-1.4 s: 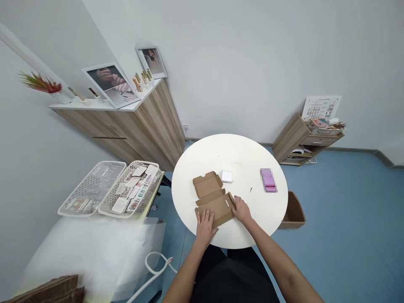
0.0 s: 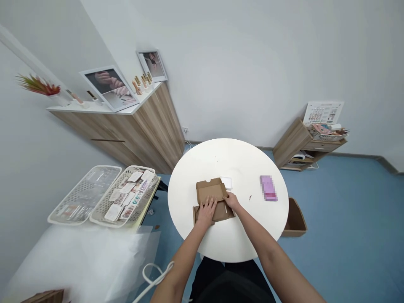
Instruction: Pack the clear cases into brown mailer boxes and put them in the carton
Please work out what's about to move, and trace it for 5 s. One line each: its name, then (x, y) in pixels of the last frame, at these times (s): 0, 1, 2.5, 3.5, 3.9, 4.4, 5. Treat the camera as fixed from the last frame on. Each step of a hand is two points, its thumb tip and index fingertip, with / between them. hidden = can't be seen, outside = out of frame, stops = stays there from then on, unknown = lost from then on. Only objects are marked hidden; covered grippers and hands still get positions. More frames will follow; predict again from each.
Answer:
brown cardboard mailer box: (213, 200) (213, 202) (212, 202) (201, 195) (198, 194) (210, 193) (245, 192)
small case wrapped in white foam: (227, 183) (227, 183) (227, 183) (227, 183) (228, 184) (228, 178) (247, 206)
left hand: (213, 223)/(218, 198) (216, 226)/(216, 200) (202, 214)/(202, 213) (207, 212)/(198, 197) (204, 210)/(192, 195) (214, 211)/(204, 193) (249, 213)/(240, 192)
right hand: (224, 196)/(222, 194) (228, 210)/(230, 209) (221, 223)/(214, 200) (209, 215)/(204, 196) (229, 182)/(234, 180) (230, 177)/(231, 178) (251, 206)/(247, 201)

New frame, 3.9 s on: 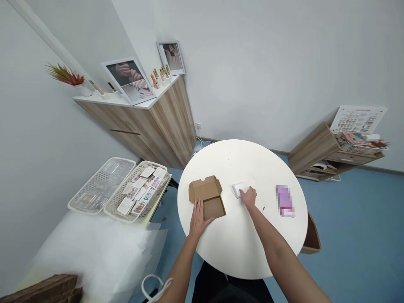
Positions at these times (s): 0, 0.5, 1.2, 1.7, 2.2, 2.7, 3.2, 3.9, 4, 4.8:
brown cardboard mailer box: (208, 198) (221, 199) (261, 203) (261, 204) (261, 207) (267, 224) (262, 225) (265, 207) (264, 207) (260, 208)
small case wrapped in white foam: (239, 189) (242, 186) (261, 219) (264, 218) (264, 218) (266, 231) hidden hidden hidden hidden
left hand: (213, 216)/(202, 199) (223, 218)/(215, 198) (261, 226)/(254, 203) (247, 210)/(246, 201) (249, 193)/(244, 185) (248, 225)/(255, 214) (246, 235)/(249, 220) unknown
right hand: (241, 188)/(247, 186) (245, 186)/(244, 186) (264, 218)/(260, 212) (282, 204)/(281, 204) unknown

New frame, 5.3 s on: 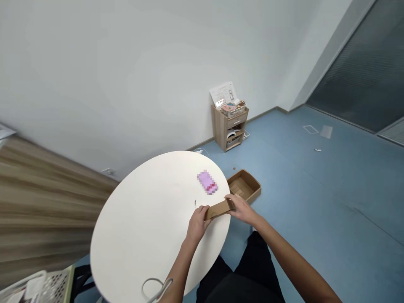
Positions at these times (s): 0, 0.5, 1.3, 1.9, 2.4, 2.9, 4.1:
brown cardboard mailer box: (219, 209) (263, 175) (231, 182) (233, 183) (233, 183) hidden hidden
left hand: (210, 217)/(212, 208) (256, 187)/(251, 180) (241, 191)/(237, 188) (248, 191)/(245, 187) (253, 191)/(251, 185) (208, 281)/(203, 269) outside
right hand: (229, 211)/(224, 200) (273, 176)/(266, 171) (234, 182)/(230, 180) (247, 183)/(246, 184) (257, 181)/(253, 182) (220, 224)/(215, 222) outside

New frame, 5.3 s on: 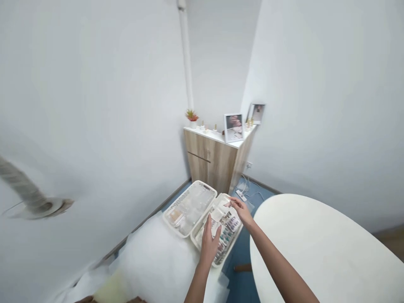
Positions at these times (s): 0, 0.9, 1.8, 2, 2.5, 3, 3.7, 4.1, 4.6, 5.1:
clear hinged plastic case: (220, 210) (389, 287) (333, 285) (332, 290) (332, 290) (332, 290) (332, 290) (332, 290) (330, 283) (337, 290)
card of pink press-on nails: hidden hidden hidden hidden hidden hidden (242, 227) (325, 276) (316, 278) (328, 290)
left hand: (218, 227)/(212, 215) (401, 294)/(361, 265) (321, 277)/(313, 271) (311, 276)/(304, 266) (241, 262)/(237, 246) (227, 270)/(224, 251) (237, 264)/(225, 247) (302, 293)/(294, 265) outside/(311, 280) outside/(321, 290)
right hand: (231, 201)/(226, 199) outside/(392, 285) (359, 291)/(351, 294) (360, 293)/(350, 291) (278, 241)/(273, 235) (226, 238)/(224, 235) (250, 228)/(249, 228) (337, 274)/(336, 274) (345, 291)/(339, 290) (358, 299)/(345, 288)

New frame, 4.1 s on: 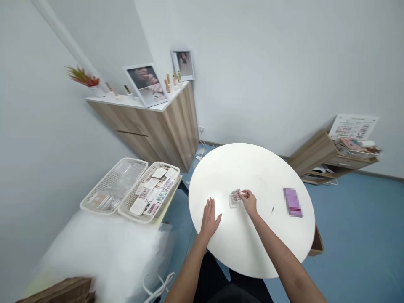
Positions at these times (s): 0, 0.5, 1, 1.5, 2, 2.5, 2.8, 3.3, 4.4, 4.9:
clear hinged plastic case: (237, 200) (240, 199) (244, 201) (245, 201) (253, 191) stops
card of pink press-on nails: (236, 196) (234, 199) (240, 203) (245, 201) (253, 191) stops
white foam wrapping sheet: hidden hidden hidden hidden hidden hidden hidden (114, 255) (189, 212) (231, 208)
left hand: (218, 213)/(213, 198) (232, 216)/(231, 202) (237, 220)/(236, 205) (234, 218)/(243, 205) (243, 209)/(247, 197) (195, 239)/(197, 231) (154, 284)/(147, 272) (152, 269)/(140, 260) (180, 223)/(165, 225) (230, 211)/(227, 203)
right hand: (240, 192)/(242, 192) (248, 199)/(246, 200) (254, 201)/(250, 197) (245, 219)/(242, 207) (259, 204)/(250, 194) (225, 205)/(219, 203) (176, 239)/(169, 238) (128, 254)/(121, 253) (224, 202)/(219, 205) (267, 220)/(261, 221)

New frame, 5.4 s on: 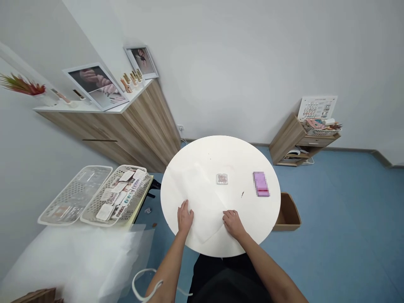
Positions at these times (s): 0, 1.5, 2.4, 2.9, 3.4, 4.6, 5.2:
clear hinged plastic case: (222, 178) (237, 179) (226, 201) stops
card of pink press-on nails: (222, 178) (237, 179) (226, 201) (228, 201) hidden hidden hidden
white foam wrapping sheet: (201, 202) (221, 196) (221, 196) (227, 193) stops
left hand: (190, 210)/(188, 199) (226, 209)/(221, 191) (222, 222)/(222, 209) (220, 216)/(222, 219) (219, 203)/(220, 204) (225, 209)/(232, 200) (224, 203)/(228, 198)
right hand: (227, 220)/(223, 221) (237, 184)/(238, 174) (230, 207)/(227, 195) (239, 221)/(235, 220) (236, 202)/(236, 204) (244, 188)/(244, 185) (234, 203)/(228, 198)

